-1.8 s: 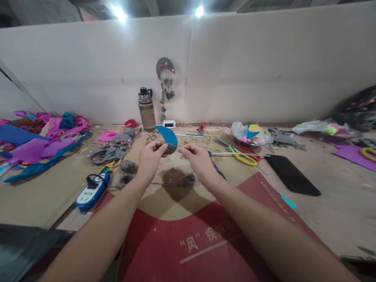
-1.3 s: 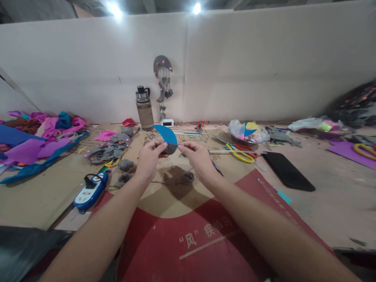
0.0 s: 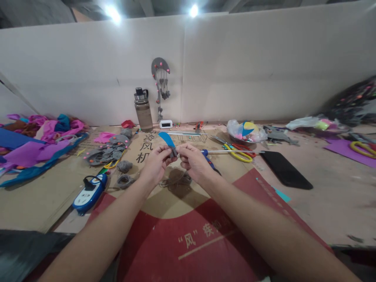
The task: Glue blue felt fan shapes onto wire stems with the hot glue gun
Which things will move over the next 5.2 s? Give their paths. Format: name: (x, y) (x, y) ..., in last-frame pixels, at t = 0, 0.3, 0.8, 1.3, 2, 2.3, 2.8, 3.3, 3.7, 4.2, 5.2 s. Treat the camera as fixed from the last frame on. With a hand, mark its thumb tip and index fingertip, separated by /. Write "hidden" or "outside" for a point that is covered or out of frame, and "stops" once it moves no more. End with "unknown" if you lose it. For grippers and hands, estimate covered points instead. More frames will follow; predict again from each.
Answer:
blue felt crescent wrapped with gray yarn: (169, 143) (172, 143) (178, 144) (175, 142) (175, 143) (175, 143) (176, 142) (176, 143) (177, 141) (178, 141) (172, 145)
left hand: (173, 150)/(170, 150) (180, 154)/(172, 149) (175, 150)/(169, 149) (170, 147)/(166, 146) (166, 144)/(162, 147) (167, 144)/(163, 146) (166, 144)/(164, 146) (166, 146)/(171, 147) (167, 144)/(169, 144) (170, 144)/(169, 147) (174, 151)/(174, 153)
right hand: (178, 148)/(182, 151) (177, 148)/(181, 151) (175, 150)/(172, 150) (175, 152)/(167, 148) (177, 150)/(175, 152) (179, 147)/(179, 150) (179, 146)/(180, 149) (177, 147)/(179, 150) (181, 145)/(184, 148) (179, 145)/(182, 148) (176, 150)/(173, 150)

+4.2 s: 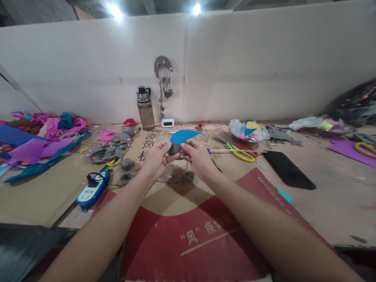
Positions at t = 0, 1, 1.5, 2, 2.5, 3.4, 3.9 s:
blue felt crescent wrapped with gray yarn: (180, 139) (175, 143) (174, 141) (174, 141) (176, 140) (170, 139) (171, 139)
left hand: (173, 142)/(172, 145) (176, 150)/(176, 151) (177, 148)/(174, 149) (177, 149)/(173, 150) (178, 149)/(175, 146) (173, 144)/(169, 145) (174, 144)/(169, 145)
right hand: (181, 143)/(184, 147) (179, 148)/(176, 148) (181, 147)/(186, 143) (184, 145)/(186, 141) (185, 143)/(186, 147) (182, 145)/(183, 141) (183, 143)/(185, 146)

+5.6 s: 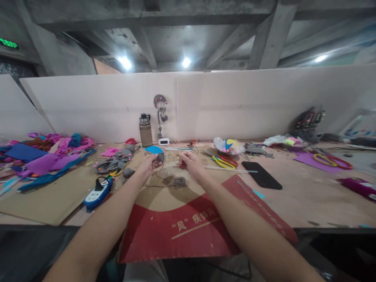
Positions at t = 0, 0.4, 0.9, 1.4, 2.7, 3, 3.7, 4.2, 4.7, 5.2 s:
right hand: (180, 154)/(183, 158) (177, 159)/(178, 159) (176, 162)/(179, 163) (176, 162)/(178, 162) (177, 161)/(179, 161) (178, 164)/(180, 163) (180, 162)/(182, 161) (181, 158)/(183, 160) (177, 162)/(180, 162) (178, 161)/(181, 162)

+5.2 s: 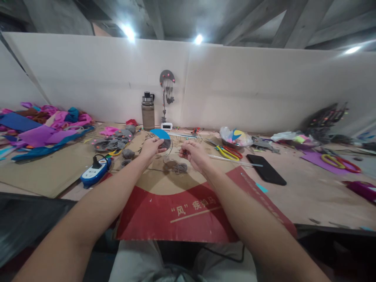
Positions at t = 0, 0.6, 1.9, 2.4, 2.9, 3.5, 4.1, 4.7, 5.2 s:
blue felt crescent wrapped with gray yarn: (162, 136) (168, 134) (149, 125) (147, 125) (150, 127) (154, 128) (159, 128) stops
blue hot glue gun: hidden hidden (194, 155) (195, 150) (187, 130) (189, 130) (189, 136) stops
left hand: (164, 139)/(162, 142) (170, 138)/(169, 141) (153, 127)/(151, 130) (151, 127)/(150, 130) (153, 129)/(152, 132) (157, 131)/(155, 135) (164, 132)/(160, 136) stops
right hand: (182, 146)/(184, 147) (180, 144)/(185, 140) (193, 155)/(197, 156) (195, 158)/(197, 157) (189, 136)/(192, 133) (184, 139)/(184, 136) (186, 144)/(186, 140) stops

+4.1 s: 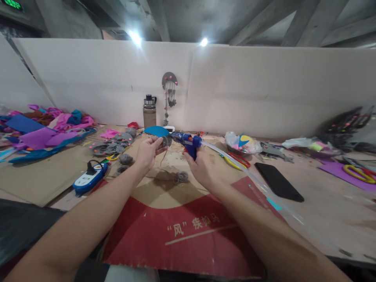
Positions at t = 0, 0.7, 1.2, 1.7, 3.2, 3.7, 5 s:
blue felt crescent wrapped with gray yarn: (159, 133) (160, 133) (160, 134) (160, 133) (174, 138) stops
blue hot glue gun: (190, 143) (189, 144) (191, 142) hidden (189, 158) stops
left hand: (163, 137)/(160, 141) (165, 138)/(162, 141) (165, 138)/(162, 141) (164, 138)/(161, 142) (178, 144)/(174, 146) (178, 145)/(173, 148) (186, 156)/(179, 148)

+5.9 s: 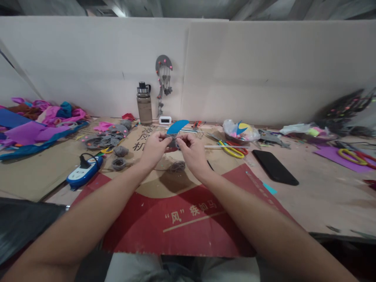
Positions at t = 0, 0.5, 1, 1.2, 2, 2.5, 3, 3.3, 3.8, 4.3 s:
blue felt crescent wrapped with gray yarn: (176, 130) (179, 130) (176, 128) (162, 121) (163, 124) (163, 130) stops
blue hot glue gun: (184, 147) (184, 147) (184, 147) (184, 147) (196, 126) (187, 130) (183, 133) stops
left hand: (175, 137)/(170, 138) (174, 136)/(169, 135) (171, 134)/(168, 135) (158, 128)/(158, 128) (159, 130)/(158, 131) (164, 133)/(162, 135) stops
right hand: (179, 139)/(177, 140) (181, 138)/(180, 141) (178, 139)/(176, 145) (189, 139)/(190, 145) (193, 139)/(196, 130) (184, 140)/(185, 131) (181, 144)/(181, 136) stops

